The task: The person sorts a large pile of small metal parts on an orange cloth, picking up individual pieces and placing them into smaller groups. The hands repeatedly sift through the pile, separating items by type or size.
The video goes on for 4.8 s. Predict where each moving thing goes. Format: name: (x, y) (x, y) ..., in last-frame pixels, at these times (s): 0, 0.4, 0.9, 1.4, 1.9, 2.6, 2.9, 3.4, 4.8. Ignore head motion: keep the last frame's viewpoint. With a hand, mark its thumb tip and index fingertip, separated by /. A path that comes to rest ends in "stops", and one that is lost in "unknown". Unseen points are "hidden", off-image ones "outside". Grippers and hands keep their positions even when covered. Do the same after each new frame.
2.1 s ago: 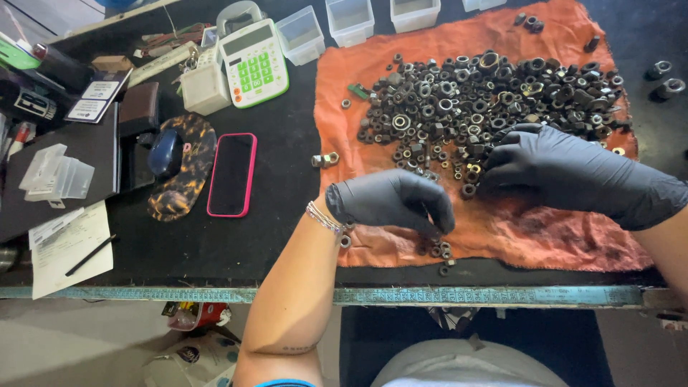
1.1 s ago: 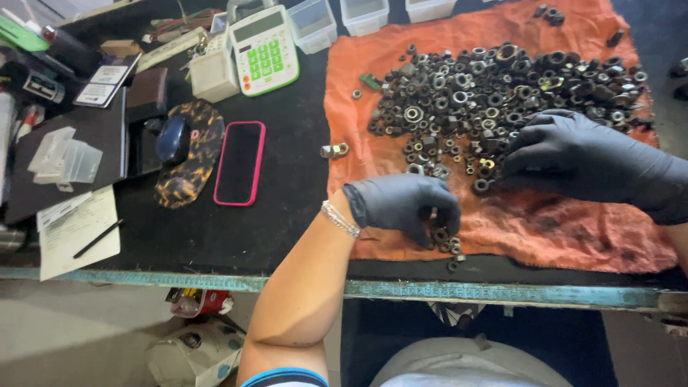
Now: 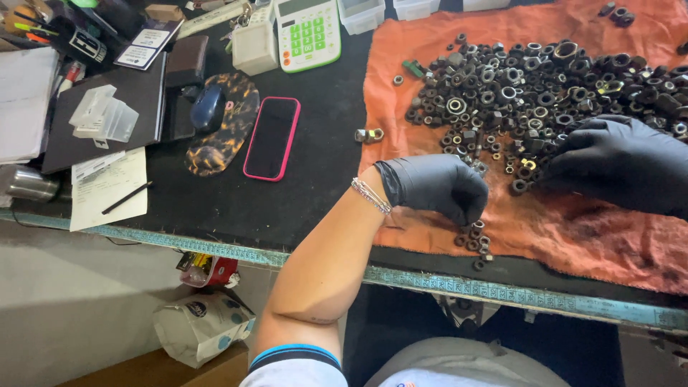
large silver hex nut: hidden hidden (454, 161) (454, 161) (481, 170) hidden hidden hidden hidden
small steel hex nut: hidden (472, 213) (389, 199) (387, 200) hidden hidden hidden hidden hidden
left hand: (465, 227)/(477, 217) (454, 240)/(490, 218) (383, 196)/(400, 169) (424, 189)/(429, 176) (483, 172)/(471, 168) (528, 178)/(538, 159) (505, 154)/(535, 162) (522, 169)/(537, 157) (481, 174)/(489, 148)

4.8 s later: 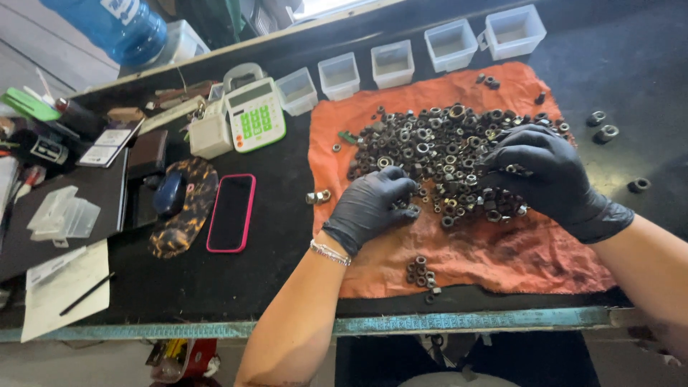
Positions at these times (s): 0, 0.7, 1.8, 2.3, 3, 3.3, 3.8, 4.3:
large silver hex nut: hidden (401, 210) (381, 212) stops
dark hex nut: hidden (512, 231) (532, 247) stops
left hand: (413, 214)/(414, 192) (389, 210)/(413, 203) (409, 208)/(409, 164) (417, 223)/(416, 172) (422, 226)/(419, 174) (411, 209)/(403, 164) (386, 222)/(388, 171) (405, 209)/(400, 162)
right hand: (481, 176)/(487, 164) (516, 246)/(510, 245) (470, 227)/(452, 206) (459, 218)/(438, 181) (466, 207)/(448, 171) (445, 167)/(442, 160) (449, 160)/(450, 167) (431, 159)/(435, 157)

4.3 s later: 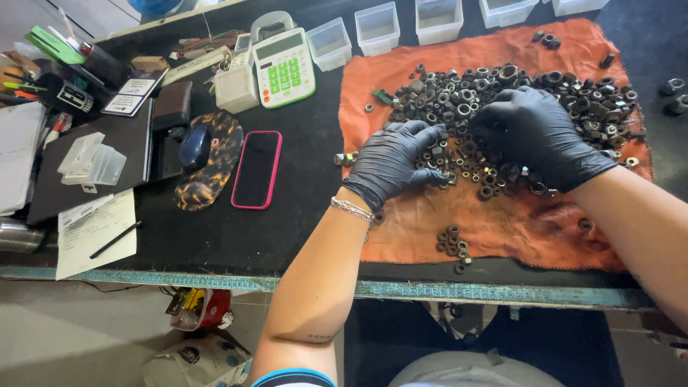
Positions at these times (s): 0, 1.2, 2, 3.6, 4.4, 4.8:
small steel hex nut: hidden (442, 141) (435, 227) (376, 214) stops
left hand: (443, 178)/(442, 127) (442, 141)/(440, 137) (425, 238)/(435, 225) (362, 221)/(377, 208) (358, 213)/(372, 203) (396, 211)/(411, 213)
right hand: (475, 127)/(480, 125) (501, 121)/(496, 108) (480, 180)/(470, 171) unknown

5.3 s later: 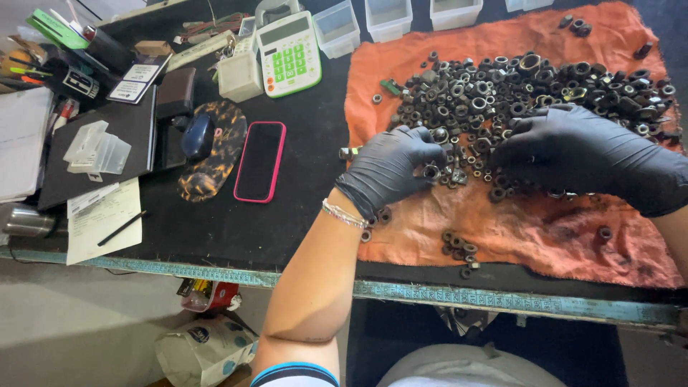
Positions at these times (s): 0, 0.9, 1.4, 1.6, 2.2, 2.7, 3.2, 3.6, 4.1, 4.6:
large silver hex nut: (431, 172) (414, 151) (406, 149) hidden hidden hidden (403, 153) (403, 153) hidden hidden
small dark hex nut: hidden hidden hidden hidden hidden (457, 162) (457, 233) (460, 241) stops
left hand: (436, 182)/(448, 165) (408, 150)/(419, 138) (399, 151)/(419, 135) (415, 159)/(415, 143) (416, 153)/(415, 136) (449, 176)/(459, 158) (460, 228)/(476, 223) (454, 252)/(482, 243) (440, 160)/(447, 122) (427, 173)/(446, 133)
right hand: (503, 177)/(494, 168) (499, 174)/(482, 151) (496, 170)/(485, 154) (497, 169)/(486, 154) (493, 169)/(483, 161) (494, 171)/(483, 157) (496, 173)/(484, 155) (495, 170)/(486, 158) (521, 166)/(500, 148) (516, 158)/(502, 129)

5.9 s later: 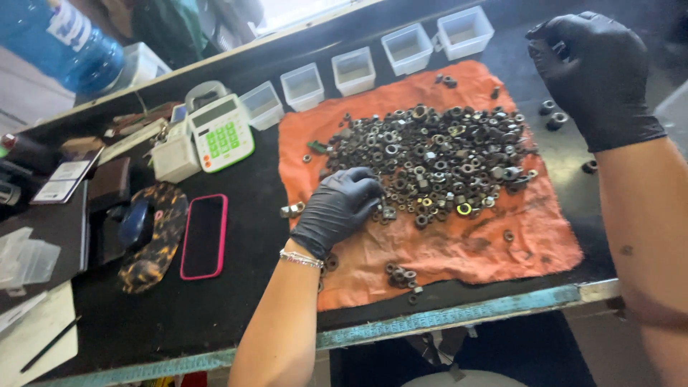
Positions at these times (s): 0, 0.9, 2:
left hand: (378, 199)/(378, 194) (376, 188)/(366, 188) (379, 186)/(379, 155)
right hand: (533, 41)/(542, 44) (445, 154)/(443, 133) (581, 123)/(571, 113)

